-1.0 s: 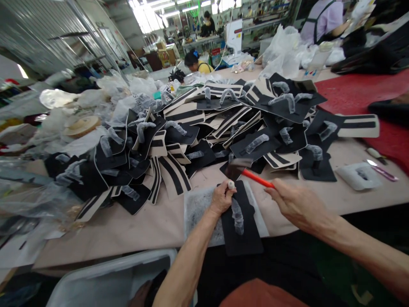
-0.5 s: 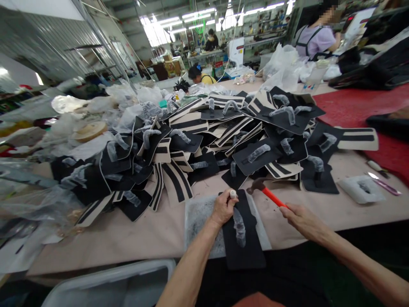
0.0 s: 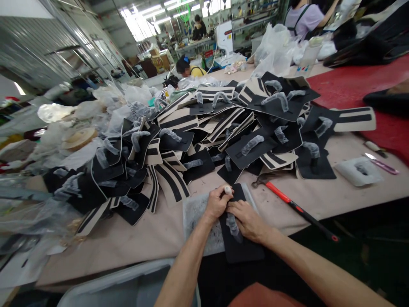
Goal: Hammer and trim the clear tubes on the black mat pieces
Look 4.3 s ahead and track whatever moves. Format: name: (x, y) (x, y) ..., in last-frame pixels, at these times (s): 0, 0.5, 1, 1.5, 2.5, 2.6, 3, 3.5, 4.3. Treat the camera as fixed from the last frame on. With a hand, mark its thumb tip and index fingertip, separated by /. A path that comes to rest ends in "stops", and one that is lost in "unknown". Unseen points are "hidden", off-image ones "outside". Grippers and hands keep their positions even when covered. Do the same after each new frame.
claw hammer with red and black handle: (291, 204) (291, 204) (291, 204) (291, 204) (287, 201) (288, 201) (282, 201) (283, 180) (281, 198)
white-handled punch tool: (228, 190) (235, 191) (194, 190) (222, 187) (233, 192) (230, 189) (232, 191) stops
black mat piece with clear tube: (240, 225) (239, 226) (245, 210) (243, 224) stops
left hand: (231, 195)/(233, 190) (239, 196)/(237, 194) (201, 190)/(199, 188) (226, 188)/(226, 186) (235, 195)/(236, 191) (233, 192)/(234, 190) (235, 195)/(236, 192) (235, 195)/(236, 192) (235, 196)/(235, 184)
right hand: (235, 217)/(224, 213) (235, 211)/(228, 212) (247, 208)/(246, 199) (233, 214)/(236, 204) (270, 199)/(272, 190) (284, 200)/(286, 198) (279, 200)/(282, 211) (275, 192)/(277, 197) (280, 197)/(286, 208)

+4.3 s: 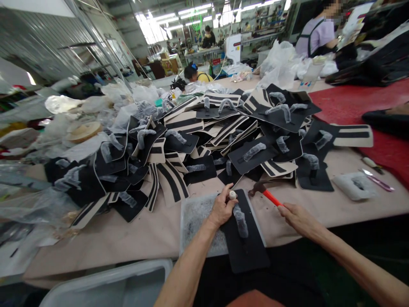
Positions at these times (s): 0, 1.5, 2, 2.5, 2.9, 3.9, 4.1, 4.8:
claw hammer with red and black handle: (280, 206) (286, 212) (286, 212) (286, 212) (286, 212) (286, 212) (286, 212) (282, 214)
white-handled punch tool: (232, 195) (201, 202) (202, 202) (203, 202) (211, 192) (228, 191) (234, 189) (232, 193)
black mat piece with clear tube: (243, 231) (145, 252) hidden hidden hidden hidden hidden hidden
black mat piece with clear tube: (253, 154) (253, 154) (248, 153) (244, 193) (240, 228) (243, 228) stops
left hand: (235, 200)/(235, 188) (205, 200)/(206, 203) (205, 202)/(206, 203) (207, 203)/(204, 199) (216, 193)/(213, 190) (232, 193)/(232, 192) (236, 194)/(238, 191) (236, 198)/(238, 193)
right hand: (279, 204)/(284, 216) (172, 242)/(160, 229) (253, 141)/(253, 144) unknown

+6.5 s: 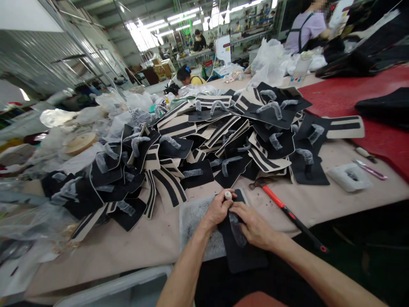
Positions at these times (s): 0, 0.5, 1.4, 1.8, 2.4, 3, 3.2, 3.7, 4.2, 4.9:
claw hammer with red and black handle: (284, 208) (284, 208) (284, 208) (284, 208) (284, 208) (284, 208) (284, 208) (284, 208) (284, 208) (268, 194)
white-handled punch tool: (228, 196) (229, 198) (203, 171) (200, 191) (217, 193) (217, 191) (216, 192) (217, 192) (222, 193) (225, 194)
black mat piece with clear tube: (242, 233) (241, 229) (239, 232) (245, 216) (242, 228) stops
left hand: (232, 201)/(235, 192) (228, 187)/(227, 188) (212, 175)/(209, 170) (205, 189)/(202, 186) (221, 192)/(218, 187) (220, 189)/(221, 189) (219, 191)/(219, 192) (220, 191)/(220, 191) (228, 194)/(227, 195) (229, 198)/(230, 197)
right hand: (243, 219)/(231, 210) (237, 216)/(226, 212) (238, 217)/(227, 212) (248, 215)/(248, 212) (235, 219)/(241, 218) (230, 222)/(234, 210) (229, 223)/(234, 208) (227, 223)/(234, 207) (247, 216)/(247, 203) (265, 200)/(269, 209)

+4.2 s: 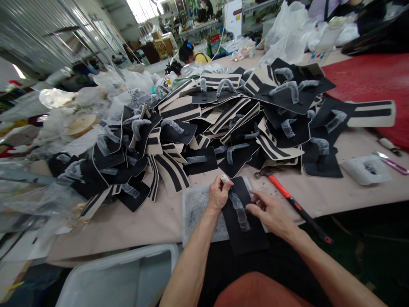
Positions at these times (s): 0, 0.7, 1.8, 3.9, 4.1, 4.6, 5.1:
claw hammer with red and black handle: (289, 198) (276, 184) hidden (284, 194) stops
white-handled punch tool: (226, 181) (228, 182) (228, 186) hidden (189, 199) (191, 199) (192, 196)
black mat piece with clear tube and striped back: (173, 172) (173, 172) (173, 172) (173, 172) (173, 172) (169, 178) (227, 210)
left hand: (231, 182)/(230, 183) (233, 186)/(233, 185) (232, 191)/(233, 192) unknown
right hand: (250, 205)/(250, 191) (272, 190)/(276, 199) unknown

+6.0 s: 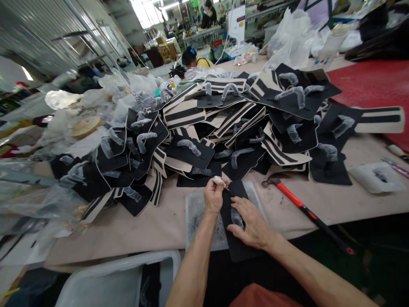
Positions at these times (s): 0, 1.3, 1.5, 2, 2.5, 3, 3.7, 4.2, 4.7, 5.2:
claw hammer with red and black handle: (302, 206) (300, 208) (303, 221) (264, 194) (273, 177) (284, 196) (295, 203) stops
white-handled punch tool: (219, 181) (229, 185) (232, 188) (230, 189) (230, 187) (230, 189) (230, 188) (226, 176) (198, 184) (219, 184)
black mat piece with clear tube and striped back: (241, 221) (242, 223) (242, 223) (242, 223) (242, 223) (242, 223) (242, 223) (242, 224) (250, 215) (242, 224)
left hand: (223, 181)/(222, 180) (231, 189)/(234, 188) (233, 192)/(236, 188) (232, 192)/(234, 189) (232, 192)/(233, 189) (232, 193)/(234, 185) (236, 190)/(233, 189) (232, 177)/(235, 178) (203, 183)/(202, 180) (224, 184)/(223, 183)
right hand: (231, 226)/(230, 208) (299, 210)/(302, 212) (294, 221)/(297, 225) (267, 197)/(277, 203) (270, 188)/(275, 195) (281, 197)/(289, 209) (235, 209)/(227, 207) (238, 209)/(224, 207) (245, 211)/(248, 202) (234, 219)/(236, 199)

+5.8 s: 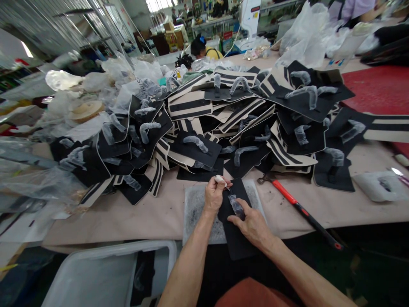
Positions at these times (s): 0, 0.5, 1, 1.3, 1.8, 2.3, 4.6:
claw hammer with red and black handle: (295, 203) (295, 203) (294, 203) (293, 209) (262, 187) (273, 172) (291, 212)
white-handled punch tool: (220, 180) (221, 181) (228, 184) (227, 184) (228, 186) (229, 184) (185, 202)
left hand: (224, 180)/(224, 180) (225, 180)/(224, 181) (234, 186)/(232, 185) (232, 187)/(232, 187) (232, 188)/(233, 188) (233, 189)/(234, 188) (187, 202)/(192, 204)
right hand: (231, 216)/(234, 201) (231, 216)/(234, 200) (277, 198)/(281, 189) (285, 210)/(288, 210) (264, 191)/(271, 197) (267, 183)/(269, 189) (138, 279)/(135, 262)

